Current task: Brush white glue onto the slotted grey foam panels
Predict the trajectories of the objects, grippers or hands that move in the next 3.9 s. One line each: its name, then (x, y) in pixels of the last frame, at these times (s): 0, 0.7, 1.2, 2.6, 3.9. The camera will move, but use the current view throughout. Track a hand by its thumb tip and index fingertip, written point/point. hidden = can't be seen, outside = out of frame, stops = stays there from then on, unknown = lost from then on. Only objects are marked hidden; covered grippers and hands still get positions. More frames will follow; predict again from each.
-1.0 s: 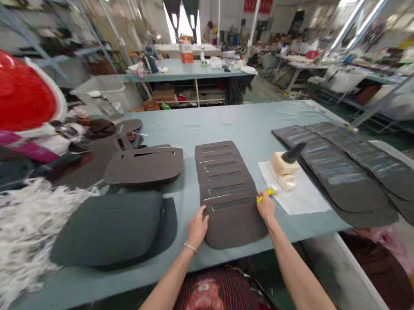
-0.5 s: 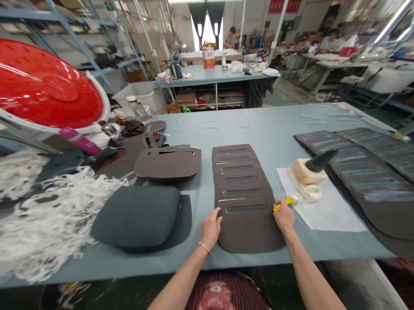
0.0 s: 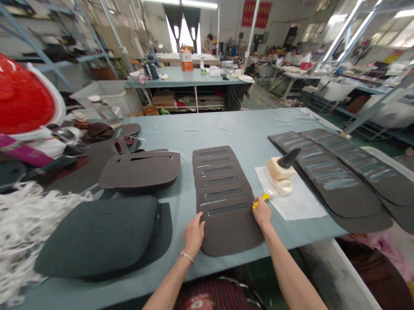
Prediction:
yellow-handled glue brush: (261, 201) (260, 199) (261, 199) (236, 202) (273, 217)
slotted grey foam panel: (231, 227) (230, 227) (228, 228) (223, 219) (223, 219)
dark green fabric piece: (100, 235) (100, 235) (100, 235) (100, 237) (234, 241)
left hand: (202, 223)/(202, 214) (201, 224)/(201, 214) (199, 225)/(196, 215) (134, 232)/(134, 234) (205, 238)/(203, 221)
right hand: (255, 203)/(256, 203) (253, 203)/(255, 202) (252, 202)/(255, 202) (223, 211)/(226, 208) (265, 228)/(263, 221)

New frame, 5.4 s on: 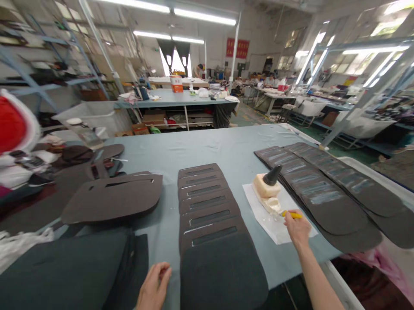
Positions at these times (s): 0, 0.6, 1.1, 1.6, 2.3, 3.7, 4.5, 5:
yellow-handled glue brush: hidden hidden (136, 215) (138, 207) (33, 199) (30, 222) (98, 181) (91, 177)
slotted grey foam panel: (115, 198) (115, 198) (99, 195) (110, 195) (111, 193) (104, 194) stops
left hand: (171, 269)/(171, 268) (129, 217)/(130, 202) (90, 208)/(101, 198) (107, 209)/(112, 199) (97, 213)/(96, 203) (47, 204)/(61, 198) (62, 209)/(71, 199) (63, 209)/(71, 199)

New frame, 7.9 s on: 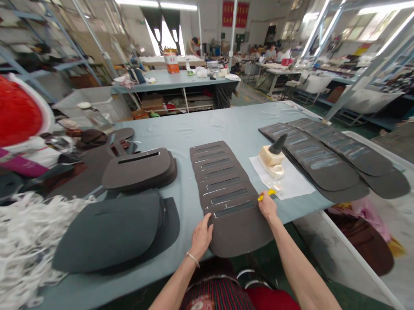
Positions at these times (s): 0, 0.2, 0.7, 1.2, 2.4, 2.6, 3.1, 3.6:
yellow-handled glue brush: (267, 195) (267, 195) (266, 194) (266, 193) (266, 193) (266, 193) (282, 203) (287, 242)
left hand: (211, 226)/(211, 214) (211, 226)/(210, 214) (210, 227)/(210, 215) (211, 227)/(210, 217) (211, 226)/(211, 217) (211, 226)/(210, 217) (212, 226)/(211, 217) (224, 239)/(221, 225)
right hand: (262, 200)/(262, 196) (260, 199)/(261, 196) (260, 197)/(261, 196) (260, 198)/(261, 196) (261, 199)/(261, 197) (261, 199)/(261, 197) (267, 206)/(273, 205) (272, 232)/(279, 235)

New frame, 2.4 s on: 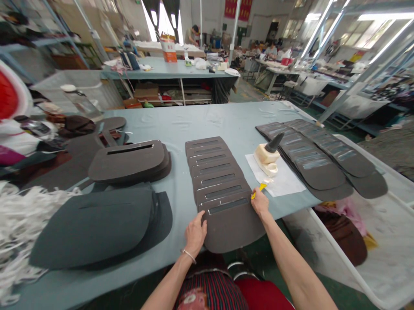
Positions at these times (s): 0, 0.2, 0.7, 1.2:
yellow-handled glue brush: (259, 190) (259, 190) (274, 200) (276, 237)
left hand: (204, 221)/(204, 212) (204, 221)/(203, 212) (204, 221)/(205, 212) (217, 234)/(214, 220)
right hand: (254, 195)/(254, 193) (254, 196)/(254, 194) (260, 203)/(265, 202) (263, 227)/(270, 230)

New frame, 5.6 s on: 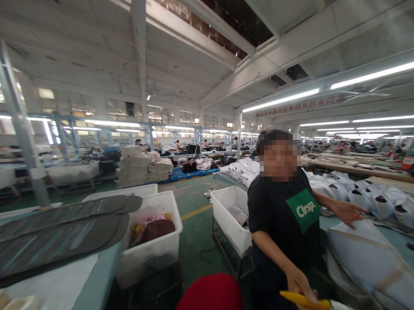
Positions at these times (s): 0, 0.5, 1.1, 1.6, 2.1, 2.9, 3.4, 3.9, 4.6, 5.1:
yellow-handled glue brush: hidden hidden outside outside outside outside (24, 284) (20, 291) hidden outside

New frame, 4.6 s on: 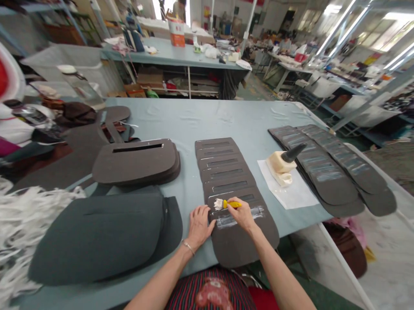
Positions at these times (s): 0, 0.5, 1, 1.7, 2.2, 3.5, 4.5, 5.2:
yellow-handled glue brush: (227, 204) (230, 205) (254, 202) (249, 206) (274, 203) (275, 214) (265, 205) (258, 197)
left hand: (213, 220)/(212, 210) (213, 219)/(213, 211) (213, 223)/(213, 215) (217, 231)/(218, 222) (217, 231)/(219, 222) (218, 238)/(219, 231) (215, 231)/(219, 224) (214, 220)/(216, 213)
right hand: (232, 204)/(231, 203) (242, 204)/(239, 201) (250, 203)/(249, 203) (252, 207)/(249, 206) (271, 204)/(269, 204) (273, 215)/(270, 214) (260, 206)/(258, 205) (257, 199)/(256, 197)

